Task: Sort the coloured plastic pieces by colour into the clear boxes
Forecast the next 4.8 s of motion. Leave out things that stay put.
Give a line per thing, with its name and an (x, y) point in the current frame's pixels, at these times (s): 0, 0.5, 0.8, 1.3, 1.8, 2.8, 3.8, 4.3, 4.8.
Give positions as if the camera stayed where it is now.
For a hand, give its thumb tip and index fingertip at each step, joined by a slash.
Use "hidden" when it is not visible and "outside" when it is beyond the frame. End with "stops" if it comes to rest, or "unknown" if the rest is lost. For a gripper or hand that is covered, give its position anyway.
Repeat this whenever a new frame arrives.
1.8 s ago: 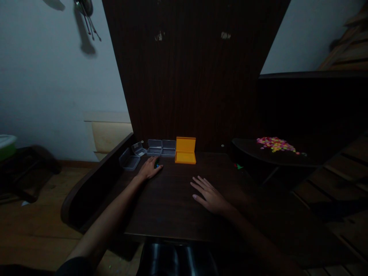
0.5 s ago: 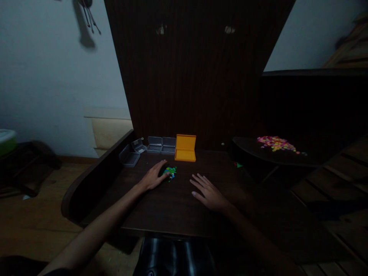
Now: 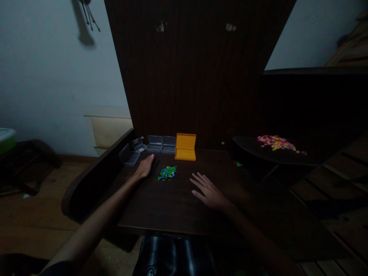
pile of green and blue plastic pieces: (167, 173) (173, 174) (181, 179) (189, 191) (184, 188) stops
orange hinged plastic box: (186, 148) (186, 148) (186, 148) (186, 148) (186, 148) (186, 148) (186, 151) (186, 156) (187, 158)
left hand: (153, 156)/(156, 157) (180, 179)/(179, 165) (187, 185)/(187, 171) (194, 196)/(199, 183) (181, 167)/(185, 170) (179, 167)/(180, 160) (177, 171)/(181, 165) (176, 172)/(180, 170) (176, 173)/(180, 171)

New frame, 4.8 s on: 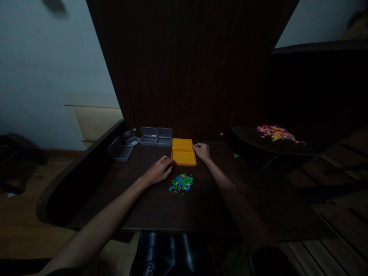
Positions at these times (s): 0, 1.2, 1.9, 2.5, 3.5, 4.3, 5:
left hand: (172, 167)/(177, 165) (179, 181)/(182, 182) (176, 174)/(176, 177) (175, 171)/(173, 174) (173, 173)/(176, 174) (172, 172)/(176, 172) (177, 177)/(183, 173)
right hand: (193, 146)/(192, 148) (188, 183)/(181, 179) (192, 176)/(186, 176) (191, 180)/(189, 179) (195, 175)/(188, 176) (195, 177)/(188, 178) (194, 178)/(189, 180)

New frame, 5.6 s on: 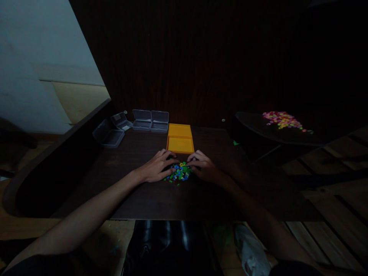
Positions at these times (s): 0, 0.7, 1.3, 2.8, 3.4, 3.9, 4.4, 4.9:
left hand: (175, 170)/(181, 163) (178, 172)/(180, 163) (179, 172)/(182, 162) (174, 169)/(174, 166) (173, 166)/(173, 165) stops
right hand: (191, 166)/(186, 168) (191, 165)/(185, 167) (191, 165)/(185, 167) (191, 166)/(185, 167) (193, 163)/(187, 165) (196, 163)/(193, 165) stops

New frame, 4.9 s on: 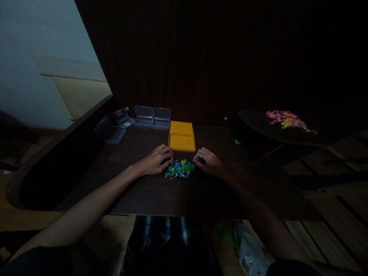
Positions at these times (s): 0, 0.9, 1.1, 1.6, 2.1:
left hand: (172, 161)/(174, 162) (170, 158)/(174, 158) (167, 157)/(175, 155) stops

